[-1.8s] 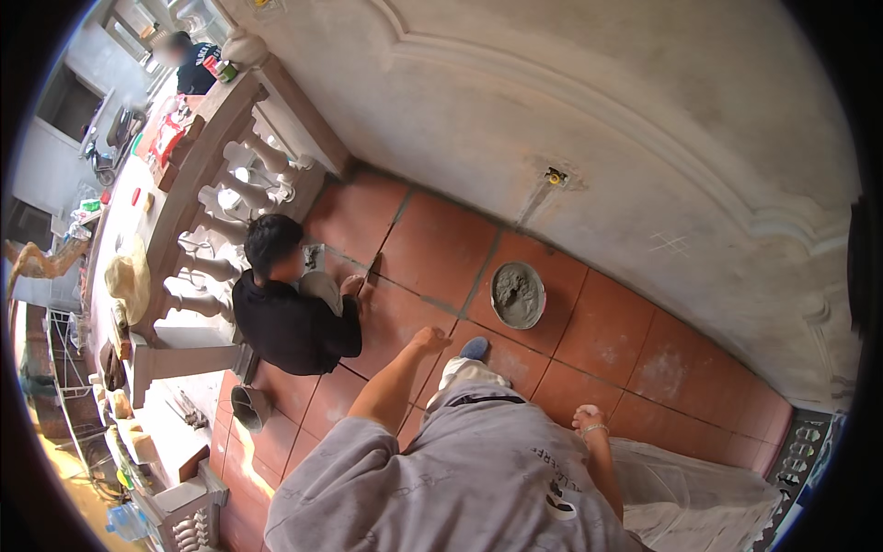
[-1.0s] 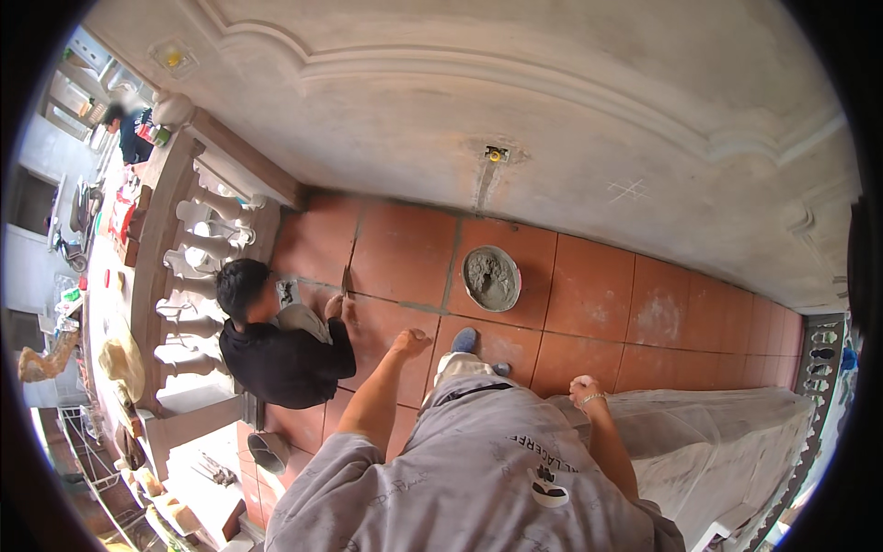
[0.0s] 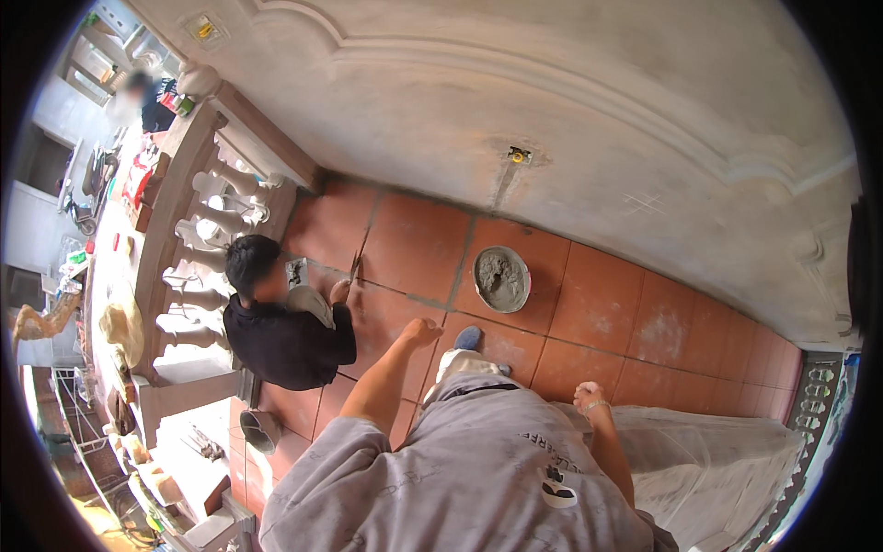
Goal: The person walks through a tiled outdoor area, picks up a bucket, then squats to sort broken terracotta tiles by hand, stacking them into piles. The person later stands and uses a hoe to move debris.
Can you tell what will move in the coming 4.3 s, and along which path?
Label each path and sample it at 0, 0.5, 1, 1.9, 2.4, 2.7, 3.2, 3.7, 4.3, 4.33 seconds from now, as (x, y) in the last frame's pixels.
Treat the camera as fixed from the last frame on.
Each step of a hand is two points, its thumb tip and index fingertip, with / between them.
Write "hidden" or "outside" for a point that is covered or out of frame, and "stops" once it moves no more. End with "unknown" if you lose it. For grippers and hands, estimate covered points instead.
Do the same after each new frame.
left hand: (445, 331)/(433, 326) (443, 332)/(433, 328) (440, 333)/(431, 331) (459, 312)/(454, 313) (566, 288)/(560, 288) (660, 305)/(652, 302) (703, 299)/(695, 293) (766, 308)/(763, 305) (789, 323)/(786, 318) (791, 324)/(787, 319)
right hand: (578, 389)/(577, 389) (577, 393)/(575, 391) (574, 391)/(572, 389) (564, 427)/(559, 431) (596, 425)/(589, 429) (648, 435)/(641, 438) (690, 427)/(680, 432) (723, 410)/(716, 415) (827, 382)/(825, 385) (832, 379)/(830, 382)

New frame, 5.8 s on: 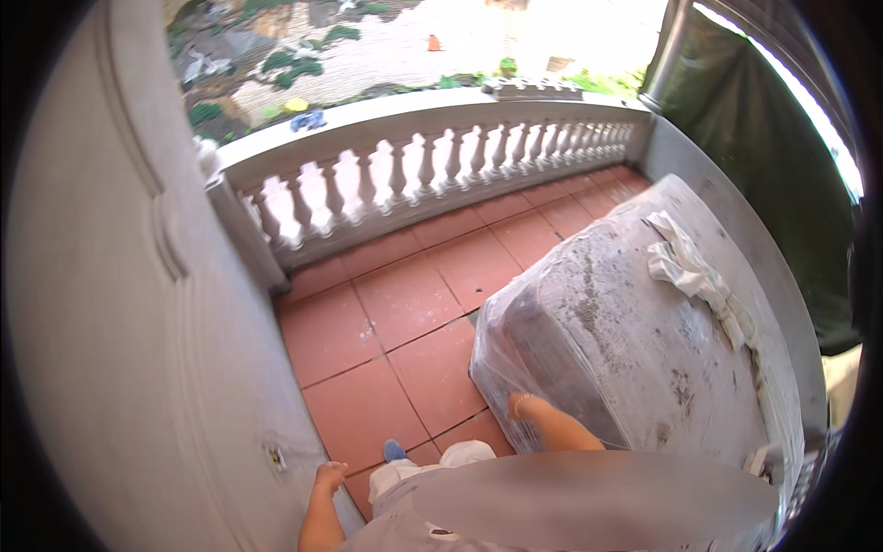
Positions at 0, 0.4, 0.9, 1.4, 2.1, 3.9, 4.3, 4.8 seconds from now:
left hand: (343, 461)/(342, 463) (346, 329)/(342, 333) (405, 237)/(400, 243) (452, 163)/(445, 167) (530, 142)/(524, 146) (629, 103)/(625, 102) (624, 102)/(621, 101) (623, 92)/(618, 91)
right hand: (512, 415)/(516, 412) (508, 391)/(514, 400) (502, 246)/(503, 251) (538, 223)/(536, 231) (597, 190)/(595, 193) (662, 168)/(661, 172) (668, 168)/(667, 172) (674, 169)/(673, 171)

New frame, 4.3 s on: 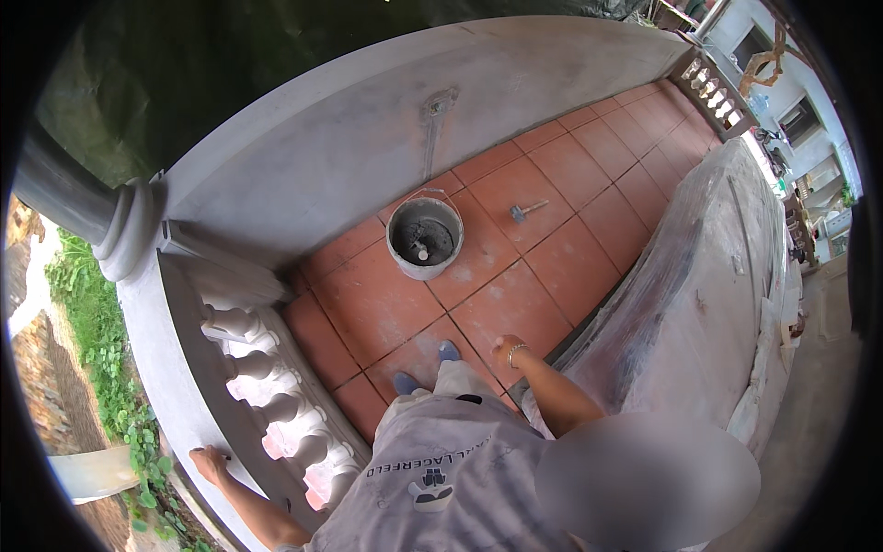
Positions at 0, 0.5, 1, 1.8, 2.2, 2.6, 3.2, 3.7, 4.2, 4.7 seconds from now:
teal tape measure: (267, 530) (267, 530) (261, 526) (345, 261) (446, 168) (486, 119) (517, 167) (532, 201) (497, 179) (487, 193)
wooden-handled mallet: (524, 211) (524, 211) (524, 211) (524, 211) (524, 211) (524, 211) (524, 211) (525, 213) (538, 229) (461, 178)
small marker pen: hidden hidden hidden hidden hidden hidden hidden (525, 205) (506, 202) (481, 198)
left hand: (207, 448)/(201, 450) (223, 520)/(223, 527) (265, 516)/(273, 535) (329, 264)/(343, 263) (435, 168)/(435, 181) (483, 118)/(477, 133) (519, 165)/(519, 181) (535, 198)/(536, 213) (499, 175)/(499, 195) (489, 187)/(494, 201)
right hand: (494, 350)/(497, 349) (483, 312)/(484, 315) (463, 319)/(468, 320) (538, 319)/(541, 324) (578, 281)/(578, 283) (573, 237)/(572, 240) (555, 235)/(556, 239) (529, 215)/(525, 212) (546, 235)/(547, 233) (461, 186)/(461, 193)

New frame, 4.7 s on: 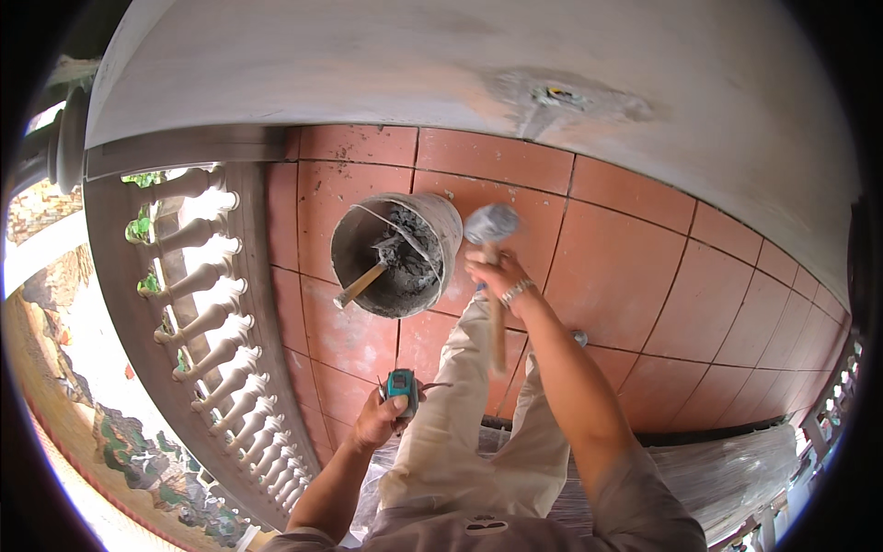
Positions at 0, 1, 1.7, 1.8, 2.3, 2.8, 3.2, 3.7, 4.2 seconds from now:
wooden-handled mallet: (491, 246) (506, 274) (756, 411) (757, 427) (757, 468) (768, 455) (790, 441) (803, 437) (808, 441)
white bucket of mortar with trowel: (396, 253) (495, 259) (733, 375) (737, 392) (747, 424) (765, 402) (783, 406) (799, 409) (803, 420)
left hand: (400, 399)/(418, 391) (331, 438)/(339, 441) unknown
right hand: (471, 264)/(471, 262) (477, 304)/(482, 301) (757, 401)/(745, 398) (762, 415)/(748, 415) (761, 456)/(757, 453) (768, 450)/(768, 443) (790, 438)/(789, 432) (804, 433)/(802, 430) (808, 438)/(808, 437)

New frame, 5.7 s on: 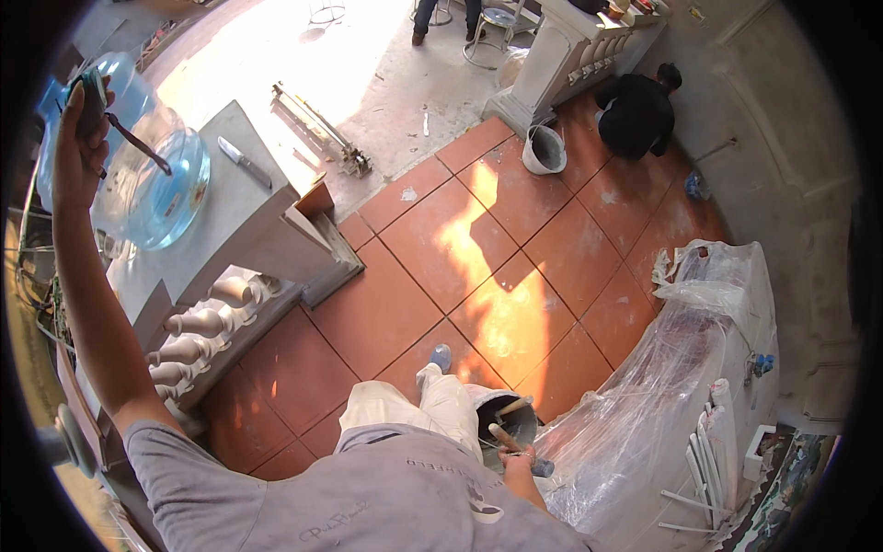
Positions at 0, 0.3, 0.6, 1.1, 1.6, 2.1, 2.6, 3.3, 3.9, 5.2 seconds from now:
teal tape measure: (88, 101) outside outside outside (142, 108) (139, 101) (119, 152) (118, 221) hidden hidden
wooden-handled mallet: (528, 457) (549, 405) (580, 319) (554, 181) (464, 70) (402, 14) (295, 13) (171, 99) (117, 228) (92, 369)
white bucket of mortar with trowel: (499, 421) (510, 368) (531, 293) (509, 179) (454, 86) (376, 43) (284, 38) (179, 121) (135, 237) (103, 366)
left hand: (80, 89)/(103, 78) outside outside outside (138, 99)/(144, 114) (136, 95)/(140, 106) (115, 147)/(123, 158) (116, 219)/(129, 217) (146, 210)/(158, 200) (104, 345)/(102, 337)
right hand: (530, 445)/(518, 445) (549, 389)/(540, 393) (570, 305)/(564, 310) (542, 170)/(537, 181) (475, 68)/(477, 78) (385, 25)/(387, 31) (288, 19)/(290, 24) (169, 107)/(173, 108) (118, 234)/(121, 233) (95, 372)/(96, 367)

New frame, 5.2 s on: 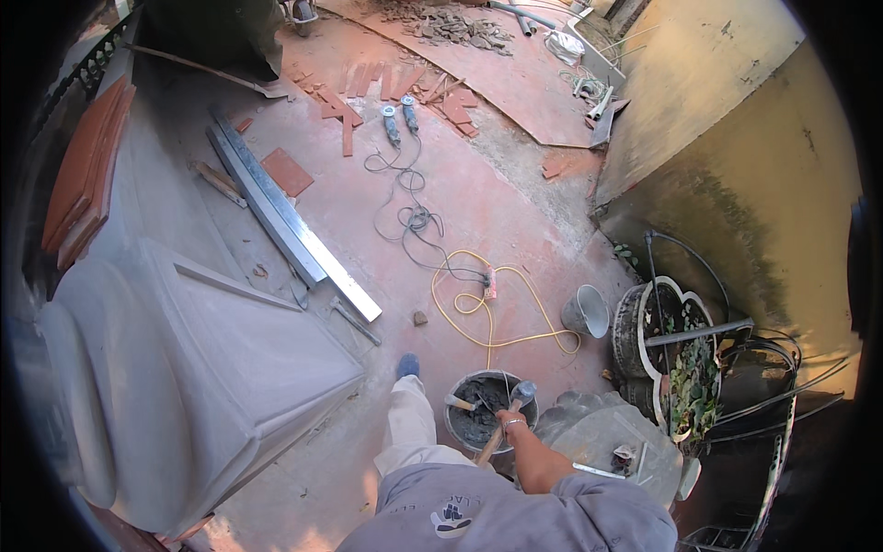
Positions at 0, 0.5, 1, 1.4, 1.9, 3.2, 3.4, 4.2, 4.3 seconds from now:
teal tape measure: hidden (348, 431) (346, 339) (303, 282) (286, 288) (366, 168) (442, 199) (503, 349) (504, 356)
wooden-handled mallet: (513, 407) (530, 336) (500, 265) (436, 198) (345, 155) (466, 253) (470, 238) (518, 355) (516, 362)
white bucket of mortar with trowel: (490, 411) (490, 343) (467, 292) (431, 240) (348, 190) (318, 184) stops
left hand: (319, 528)/(321, 541) (367, 428)/(357, 443) (359, 327)/(356, 345) (316, 273)/(313, 287) (299, 279)/(297, 291) (377, 172)/(363, 175) (450, 204)/(438, 208) (480, 302)/(467, 301) (474, 305)/(461, 304)
right hand: (496, 408)/(502, 412) (510, 341)/(512, 347) (482, 271)/(486, 280) (420, 207)/(430, 216) (339, 167)/(349, 172) (447, 252)/(460, 257) (465, 232)/(455, 247) (508, 346)/(503, 354) (507, 352)/(504, 359)

